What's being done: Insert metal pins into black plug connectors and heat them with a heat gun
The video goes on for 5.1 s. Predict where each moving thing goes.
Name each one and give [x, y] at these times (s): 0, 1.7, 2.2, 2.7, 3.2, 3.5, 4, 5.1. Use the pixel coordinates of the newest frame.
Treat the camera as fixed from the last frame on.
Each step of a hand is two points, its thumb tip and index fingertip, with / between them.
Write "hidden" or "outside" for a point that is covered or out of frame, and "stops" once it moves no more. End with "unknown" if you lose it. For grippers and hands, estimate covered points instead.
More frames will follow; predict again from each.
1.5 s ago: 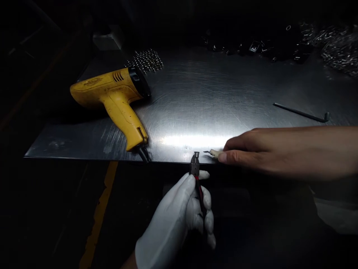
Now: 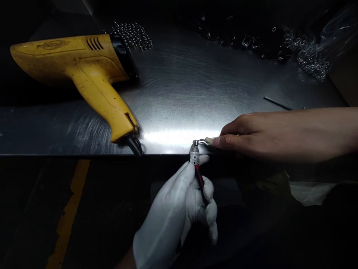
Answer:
red-and-black-handled pliers: [197, 170] [196, 171] [194, 168] [193, 168] [188, 165] [187, 166] [190, 167] [191, 165]
beige-handled cutters: [210, 141] [207, 139] [206, 139] [208, 141] [205, 148] [208, 126] hidden hidden
left hand: [195, 163]/[210, 157] [192, 160]/[208, 158] [191, 159]/[212, 165] [189, 160]/[210, 163] [184, 167]/[192, 201] [184, 164]/[198, 160] [187, 161]/[207, 167] [190, 157]/[206, 165]
right hand: [212, 146]/[228, 155] [204, 141]/[242, 159] [207, 150]/[244, 165] [205, 148]/[233, 168] [210, 154]/[226, 161] [211, 133]/[207, 120] [202, 135]/[200, 142] [198, 142]/[203, 142]

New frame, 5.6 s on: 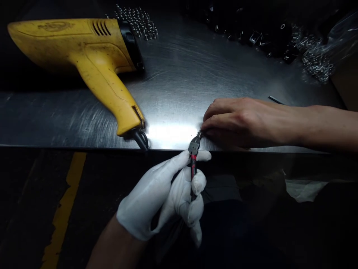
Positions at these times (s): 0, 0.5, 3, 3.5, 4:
red-and-black-handled pliers: [194, 159] [193, 158] [179, 174] hidden outside
small metal pin piece: [200, 134] [199, 134] [174, 142] hidden outside
left hand: [193, 155]/[207, 155] [191, 153]/[205, 172] [159, 168]/[186, 169] unknown
right hand: [211, 136]/[207, 137] [210, 135]/[213, 141] unknown

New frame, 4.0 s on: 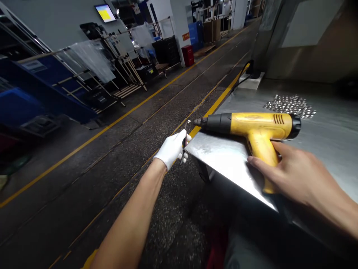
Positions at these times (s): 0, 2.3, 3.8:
red-and-black-handled pliers: [185, 137] [299, 228] outside
small metal pin piece: [189, 122] [300, 189] outside
left hand: [187, 131]/[192, 140] [285, 210]/[322, 244] outside
right hand: [252, 157]/[268, 162] outside outside

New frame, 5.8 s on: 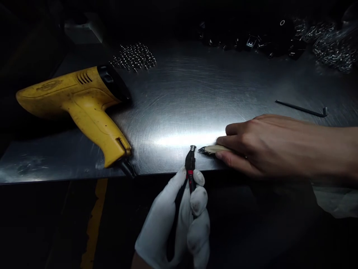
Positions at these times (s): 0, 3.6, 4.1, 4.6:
red-and-black-handled pliers: [190, 173] [127, 64] [63, 5] outside
beige-handled cutters: [214, 150] [215, 132] stops
dark L-shaped metal rod: [302, 109] [302, 109] [254, 101] [219, 96]
left hand: [187, 172]/[199, 184] [123, 60]/[109, 61] [98, 12]/outside outside

